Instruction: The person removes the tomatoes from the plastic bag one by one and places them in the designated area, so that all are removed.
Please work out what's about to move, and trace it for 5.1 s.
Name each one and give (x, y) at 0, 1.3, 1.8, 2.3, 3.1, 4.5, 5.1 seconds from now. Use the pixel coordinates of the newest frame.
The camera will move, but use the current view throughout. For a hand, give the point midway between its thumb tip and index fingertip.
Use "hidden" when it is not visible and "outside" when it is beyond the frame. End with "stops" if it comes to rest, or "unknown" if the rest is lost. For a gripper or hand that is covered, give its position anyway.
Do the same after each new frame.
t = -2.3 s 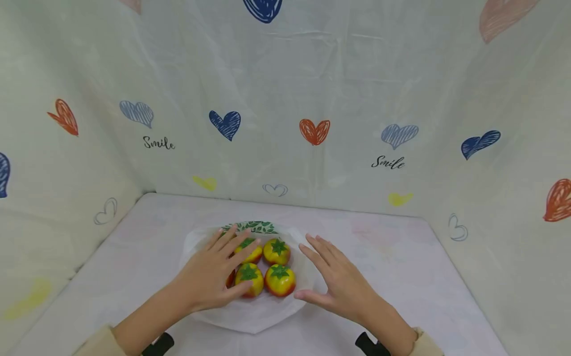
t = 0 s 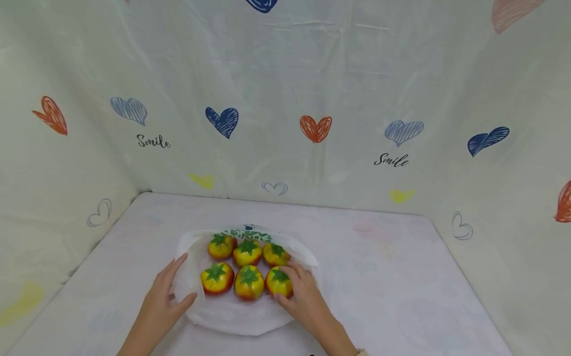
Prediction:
yellow-red tomato with green top: (278, 282) (277, 281) (277, 278) (283, 266) (307, 249) (340, 243) (340, 249)
right hand: (274, 285) (271, 287) (272, 285) (277, 276) (301, 258) (336, 250) (338, 255)

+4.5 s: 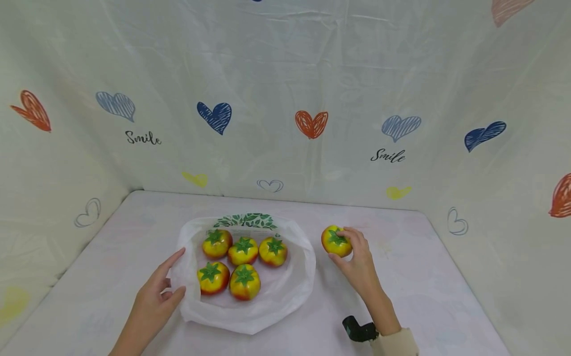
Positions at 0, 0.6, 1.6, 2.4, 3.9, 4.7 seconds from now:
right hand: (332, 248) (335, 252) (333, 251) (334, 248) (255, 291) (239, 290)

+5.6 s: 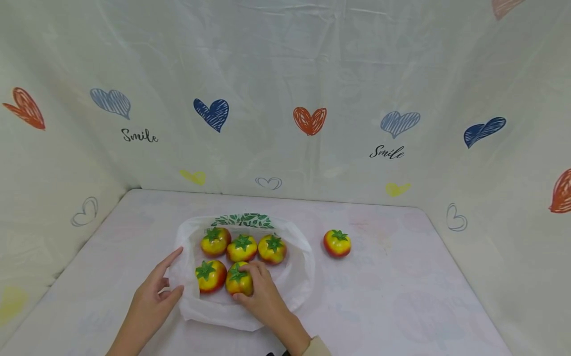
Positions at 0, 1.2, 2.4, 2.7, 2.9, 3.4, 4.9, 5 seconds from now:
yellow-red tomato with green top: (240, 280) (241, 279) (259, 264) (265, 261) (260, 256) (252, 290) (227, 290) (227, 290)
right hand: (232, 286) (233, 287) (251, 275) (258, 272) (266, 267) (258, 278) (221, 292) (221, 293)

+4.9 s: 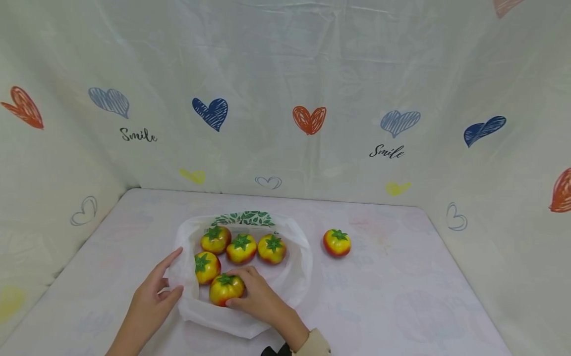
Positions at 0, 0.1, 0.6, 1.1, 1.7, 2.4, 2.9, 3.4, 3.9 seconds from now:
yellow-red tomato with green top: (227, 290) (227, 290) (224, 291) (227, 289) (220, 291) (216, 292) (232, 284) (261, 268) (292, 255)
right hand: (220, 292) (220, 292) (218, 295) (222, 293) (216, 294) (211, 295) (223, 287) (254, 270) (288, 264)

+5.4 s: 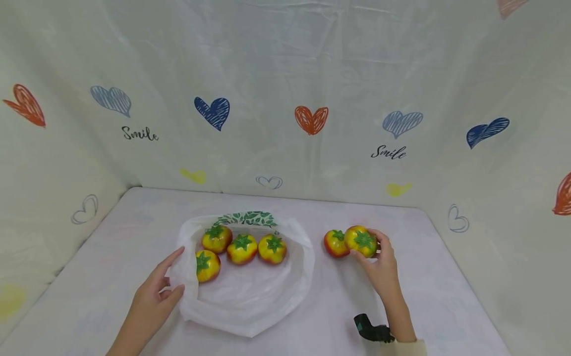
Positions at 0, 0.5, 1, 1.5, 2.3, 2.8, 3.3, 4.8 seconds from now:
right hand: (360, 243) (369, 244) (369, 248) (369, 248) (350, 250) (309, 265) (279, 267) (268, 250)

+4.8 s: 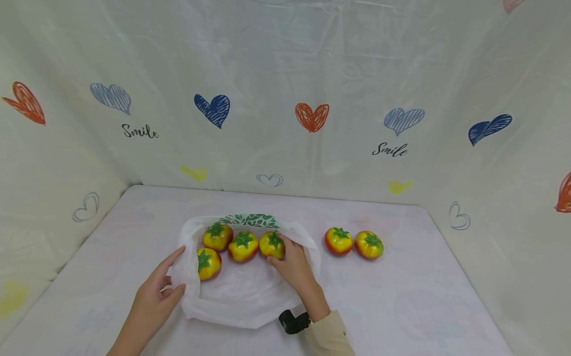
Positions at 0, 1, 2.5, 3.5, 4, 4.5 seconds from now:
yellow-red tomato with green top: (272, 246) (270, 248) (266, 253) (277, 250) (293, 248) (308, 248)
right hand: (269, 248) (266, 250) (263, 257) (272, 257) (290, 257) (306, 258)

